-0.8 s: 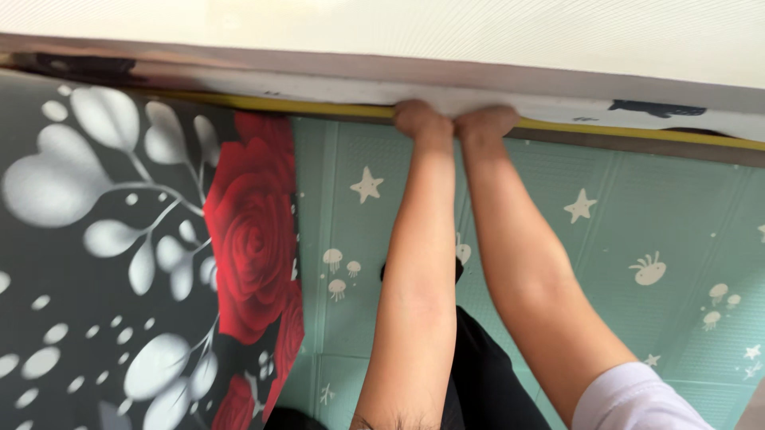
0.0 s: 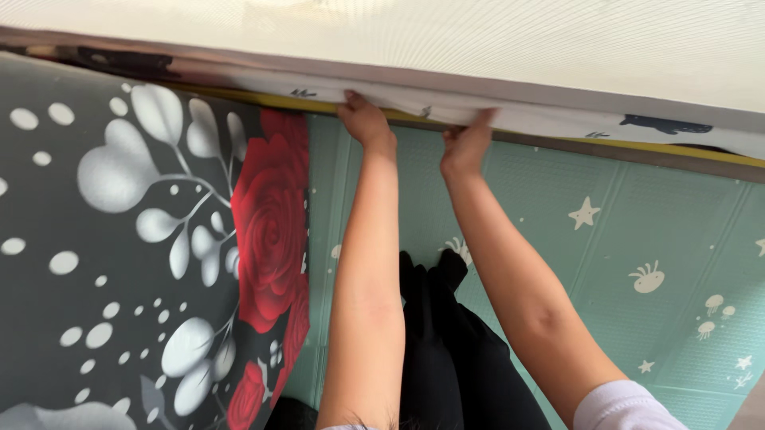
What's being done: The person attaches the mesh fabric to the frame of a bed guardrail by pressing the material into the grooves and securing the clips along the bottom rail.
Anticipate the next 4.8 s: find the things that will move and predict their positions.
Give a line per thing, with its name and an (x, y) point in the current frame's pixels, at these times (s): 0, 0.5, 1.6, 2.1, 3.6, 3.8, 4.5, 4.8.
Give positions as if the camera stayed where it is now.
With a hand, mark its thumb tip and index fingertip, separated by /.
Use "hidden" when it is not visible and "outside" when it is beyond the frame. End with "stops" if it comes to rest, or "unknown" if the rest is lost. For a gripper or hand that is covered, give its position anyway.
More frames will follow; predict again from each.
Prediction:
white bear-print bed sheet: (426, 105) (427, 113) (435, 105) (439, 108) (440, 99) (441, 93) (435, 92) (421, 91)
left hand: (344, 97)/(353, 94) (404, 124)/(405, 123) (441, 105)/(445, 103) (440, 122)/(444, 129) (435, 118)/(442, 117) (421, 125)/(435, 115) (385, 92)/(408, 74) (364, 99)/(403, 84)
right hand: (497, 112)/(477, 107) (464, 159)/(465, 157) (478, 150)/(470, 120) (463, 169)/(451, 147) (457, 131)/(451, 108) (454, 119)/(451, 98) (436, 135)/(436, 103) (430, 128)/(419, 100)

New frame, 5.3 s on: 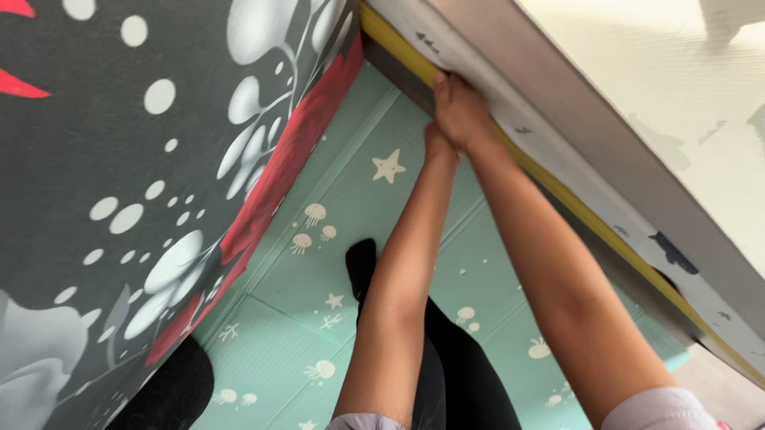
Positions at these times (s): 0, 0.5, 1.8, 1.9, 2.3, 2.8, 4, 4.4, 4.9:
white bear-print bed sheet: (508, 117) (516, 120) (543, 150) (548, 158) (552, 158) (581, 187) outside stops
left hand: (445, 103)/(455, 102) (434, 7)/outside (471, 197)/(467, 189) (464, 208)/(460, 200) (426, 241)/(421, 233) (586, 241)/(580, 235) outside outside outside
right hand: (440, 76)/(446, 77) (426, 127)/(451, 92) (562, 233)/(589, 208) (559, 237)/(583, 215) (560, 315)/(570, 300) (620, 258)/(630, 241) outside unknown

